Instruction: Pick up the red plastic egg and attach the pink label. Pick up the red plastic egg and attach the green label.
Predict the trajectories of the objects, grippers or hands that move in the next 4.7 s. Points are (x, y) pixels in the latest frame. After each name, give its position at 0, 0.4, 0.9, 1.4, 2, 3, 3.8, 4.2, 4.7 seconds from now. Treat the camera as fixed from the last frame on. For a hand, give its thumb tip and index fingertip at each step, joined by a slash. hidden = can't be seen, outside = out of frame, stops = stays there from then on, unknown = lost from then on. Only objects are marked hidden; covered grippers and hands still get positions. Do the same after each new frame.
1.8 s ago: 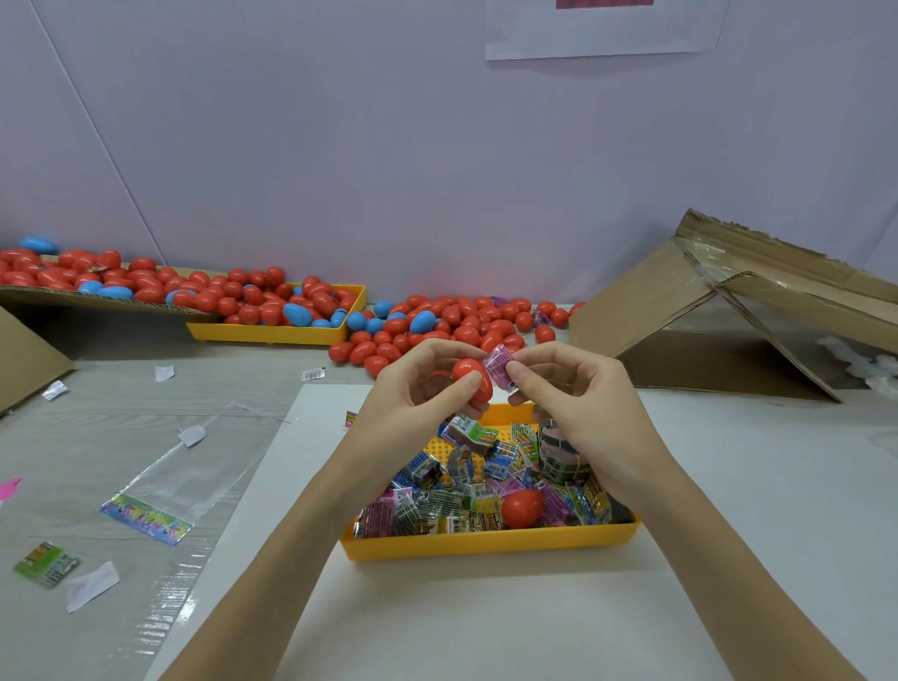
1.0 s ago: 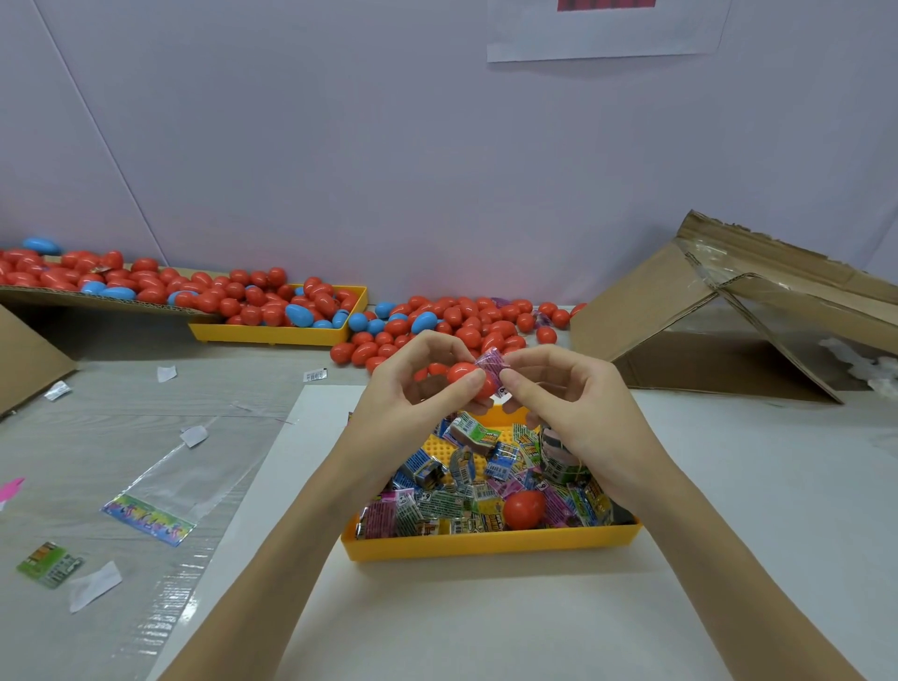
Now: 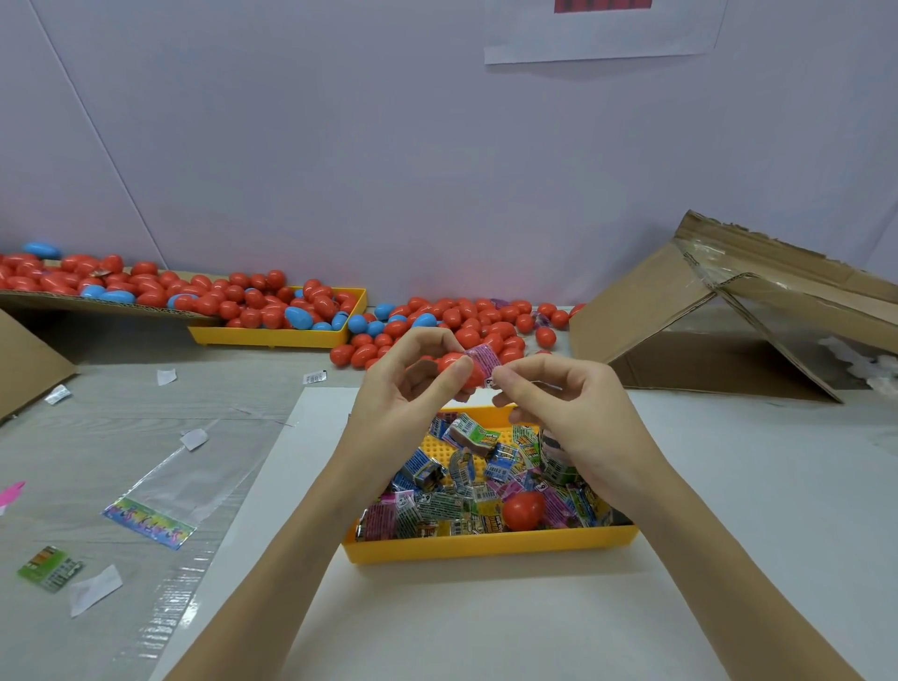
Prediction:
red plastic egg: (460, 371) (466, 369) (469, 370) (478, 366) (487, 377) (498, 391) (711, 251) (799, 264) hidden
pink label sleeve: (485, 361) (490, 359) (490, 367) (497, 367) (499, 387) (498, 399) (700, 306) (796, 262) hidden
left hand: (470, 362)/(468, 352) (478, 368)/(471, 346) (479, 373)/(474, 347) (488, 390)/(483, 337) (485, 397)/(484, 343) (484, 400)/(493, 363) (449, 388)/(450, 390) (443, 385)/(441, 392) (454, 388)/(450, 356)
right hand: (501, 373)/(493, 376) (497, 376)/(494, 358) (487, 380)/(480, 368) (490, 376)/(475, 374) (493, 369)/(475, 375) (494, 373)/(474, 396) (728, 253)/(730, 241) (504, 364)/(470, 336) (490, 341)/(490, 334)

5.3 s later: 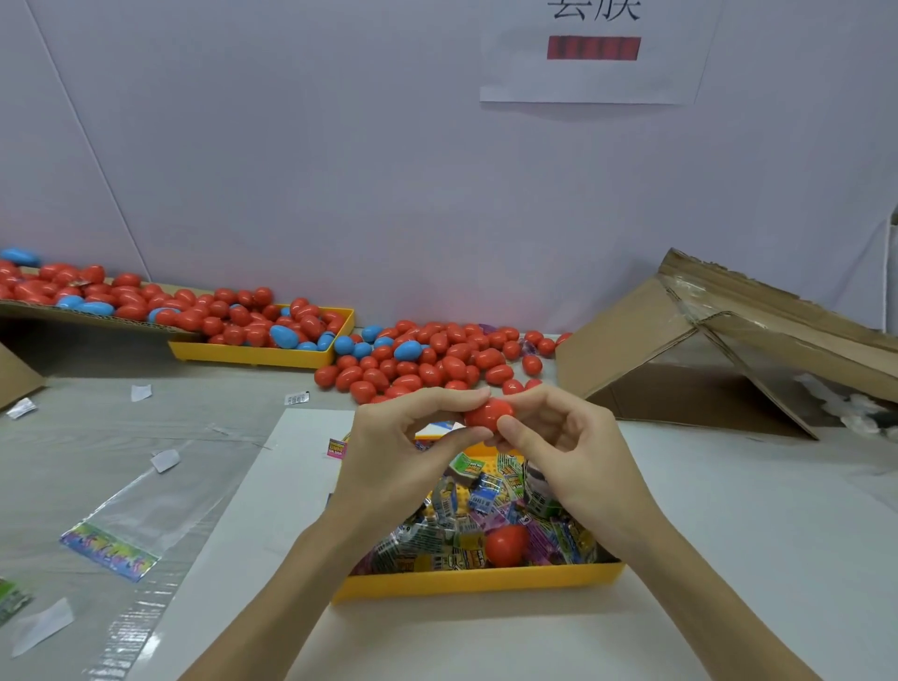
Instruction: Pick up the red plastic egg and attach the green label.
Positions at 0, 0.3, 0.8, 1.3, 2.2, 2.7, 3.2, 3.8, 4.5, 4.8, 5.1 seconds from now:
red plastic egg: (488, 416) (492, 421) (481, 415) (423, 393) (411, 421) (417, 422) (424, 424) (457, 412) (473, 437) (474, 443) (472, 445)
green label sleeve: hidden hidden hidden hidden (494, 424) (479, 419) (487, 408) (505, 432) (504, 433) (501, 439) (500, 445)
left hand: (483, 434)/(481, 387) (502, 435)/(502, 393) (463, 400)/(479, 419) (408, 368)/(418, 405) (428, 390)/(430, 427) (482, 413)/(466, 413) (481, 415)/(476, 411) (458, 415)/(467, 380) (474, 415)/(489, 408) (475, 420)/(496, 414) (474, 421)/(491, 423)
right hand: (501, 420)/(494, 410) (508, 400)/(501, 440) (486, 430)/(486, 405) (466, 464)/(458, 437) (499, 413)/(497, 416) (495, 413)/(484, 411) (500, 414)/(490, 402) (505, 422)/(502, 419) (496, 437)/(497, 444) (494, 444)/(491, 450) (494, 452)/(492, 457)

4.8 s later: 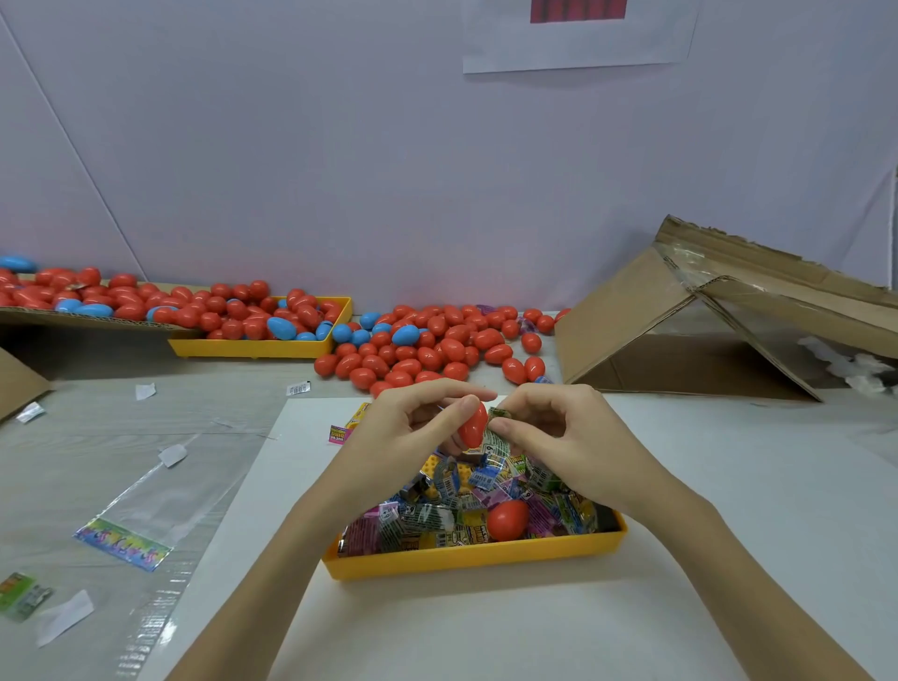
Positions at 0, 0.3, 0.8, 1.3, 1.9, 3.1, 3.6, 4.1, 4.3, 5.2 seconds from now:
green label sleeve: (498, 417) (498, 424) (498, 428) (511, 420) (517, 399) (502, 397) (502, 395) (501, 396) (500, 400) (487, 399)
left hand: (471, 399)/(492, 393) (470, 401)/(488, 402) (482, 416)/(492, 415) (481, 413)/(482, 407) (468, 393)/(480, 387) (476, 398)/(493, 396) (480, 395)/(491, 396) (480, 395)/(493, 394) (481, 395)/(492, 396) (464, 377)/(476, 381)
right hand: (492, 423)/(489, 429) (491, 430)/(490, 435) (491, 435)/(487, 440) (508, 417)/(498, 418) (518, 391)/(492, 399) (500, 395)/(492, 405) (499, 399)/(493, 409) (499, 401)/(491, 411) (496, 405)/(489, 412) (499, 396)/(502, 409)

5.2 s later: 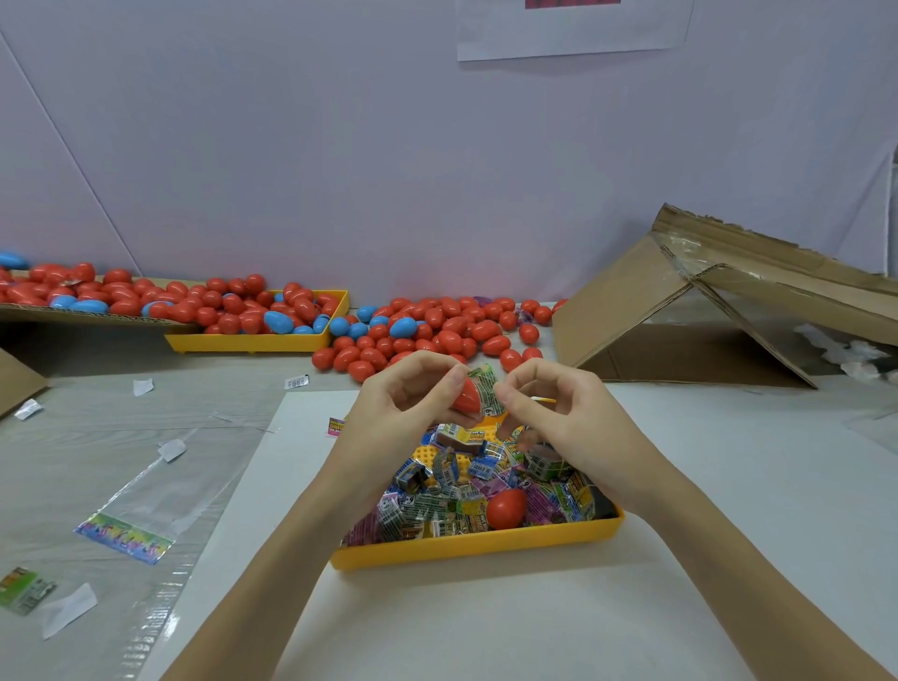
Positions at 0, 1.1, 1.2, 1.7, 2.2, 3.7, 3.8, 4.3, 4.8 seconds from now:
red plastic egg: (466, 397) (466, 392) (465, 393) (472, 380) (475, 392) (492, 383) (493, 384) (484, 398) (488, 399)
green label sleeve: (485, 389) (488, 384) (486, 384) (494, 370) (492, 385) (484, 388) (484, 389) (470, 399) (473, 401)
left hand: (462, 368)/(474, 372) (480, 403)/(473, 374) (482, 406)/(470, 377) (471, 378)/(481, 353) (472, 397)/(476, 375) (471, 389)/(480, 357) (469, 391)/(479, 358) (488, 415)/(476, 367) (490, 413)/(479, 373)
right hand: (498, 386)/(500, 400) (489, 400)/(480, 396) (490, 399)/(476, 394) (493, 384)/(475, 396) (491, 395)/(464, 405) (499, 366)/(466, 376) (499, 367)/(465, 379) (486, 381)/(461, 393) (486, 381)/(473, 397)

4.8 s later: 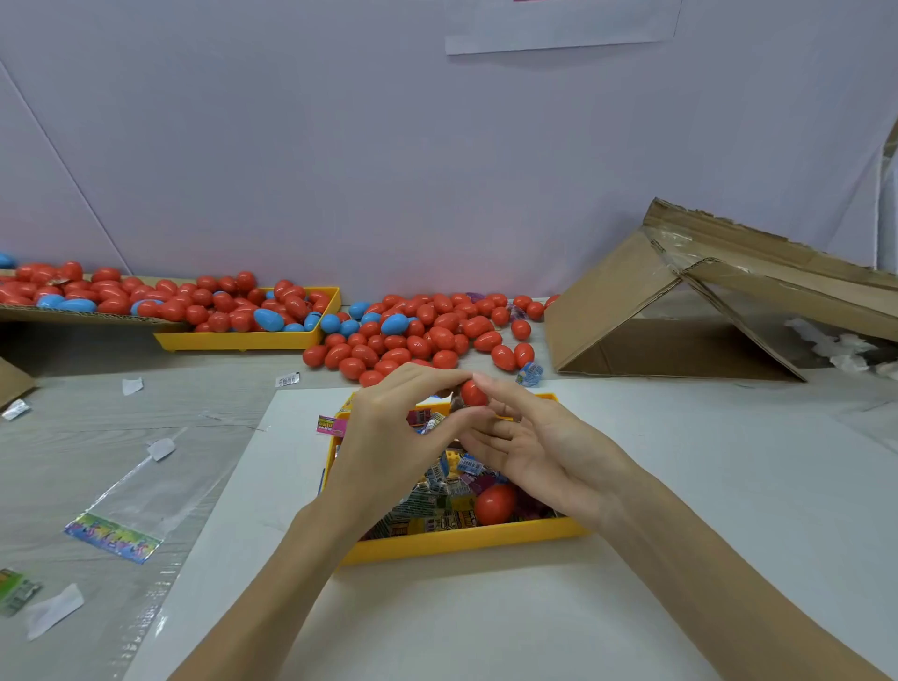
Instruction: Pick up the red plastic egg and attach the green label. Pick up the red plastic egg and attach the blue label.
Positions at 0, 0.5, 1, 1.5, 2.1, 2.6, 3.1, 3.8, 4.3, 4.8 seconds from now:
red plastic egg: (473, 395) (458, 373) (459, 374) (612, 237) (834, 283) hidden hidden hidden hidden hidden
green label sleeve: (460, 397) (459, 372) (459, 373) (616, 240) hidden hidden hidden hidden hidden hidden
red plastic egg: (504, 358) (504, 358) (504, 358) (504, 358) (504, 358) (502, 353) (495, 367) (455, 372) (463, 370) (462, 381)
left hand: (477, 409)/(466, 369) (445, 367)/(471, 351) (440, 365)/(449, 338) (449, 410)/(456, 391) (430, 406)/(449, 402) (439, 405)/(446, 400) (426, 396)/(431, 396) (454, 386)/(446, 351) (466, 387)/(462, 346) (462, 396)/(458, 369)
right hand: (472, 377)/(459, 393) (475, 382)/(460, 379) (476, 372)/(456, 363) (607, 258)/(622, 228) (559, 300)/(543, 297) (503, 354)/(499, 341) (475, 372)/(485, 359) (481, 364)/(470, 346) (492, 358)/(480, 352) (449, 395)/(462, 377)

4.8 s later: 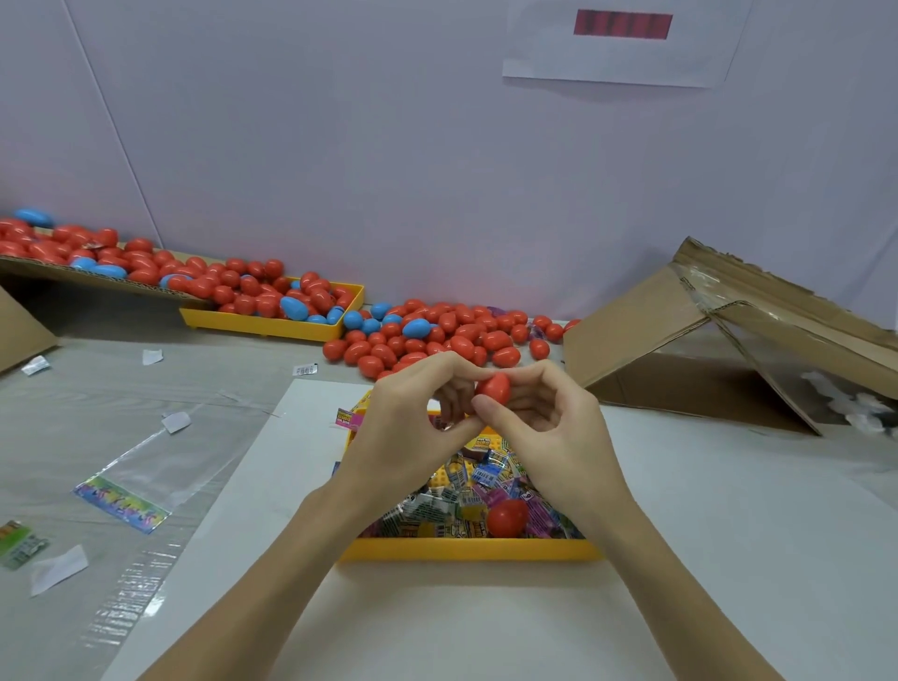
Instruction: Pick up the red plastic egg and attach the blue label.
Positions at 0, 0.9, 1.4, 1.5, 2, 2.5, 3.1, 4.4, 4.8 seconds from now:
red plastic egg: (494, 390) (494, 387) (471, 383) (456, 376) (445, 375) (437, 376) (441, 396) (484, 388) (490, 399)
blue label sleeve: hidden hidden hidden hidden hidden (488, 468) (491, 391) (520, 401) (514, 389)
left hand: (489, 406)/(488, 379) (492, 400)/(491, 358) (487, 402)/(485, 354) (475, 394)/(468, 348) (457, 394)/(461, 350) (442, 371)/(455, 340) (464, 368)/(467, 367) (482, 391)/(494, 369) (489, 412)/(495, 371)
right hand: (478, 403)/(490, 387) (492, 397)/(495, 346) (489, 394)/(476, 359) (498, 399)/(480, 375) (478, 440)/(473, 435) (452, 472)/(448, 462) (515, 381)/(497, 378) (525, 364)/(514, 379) (521, 370)/(512, 376)

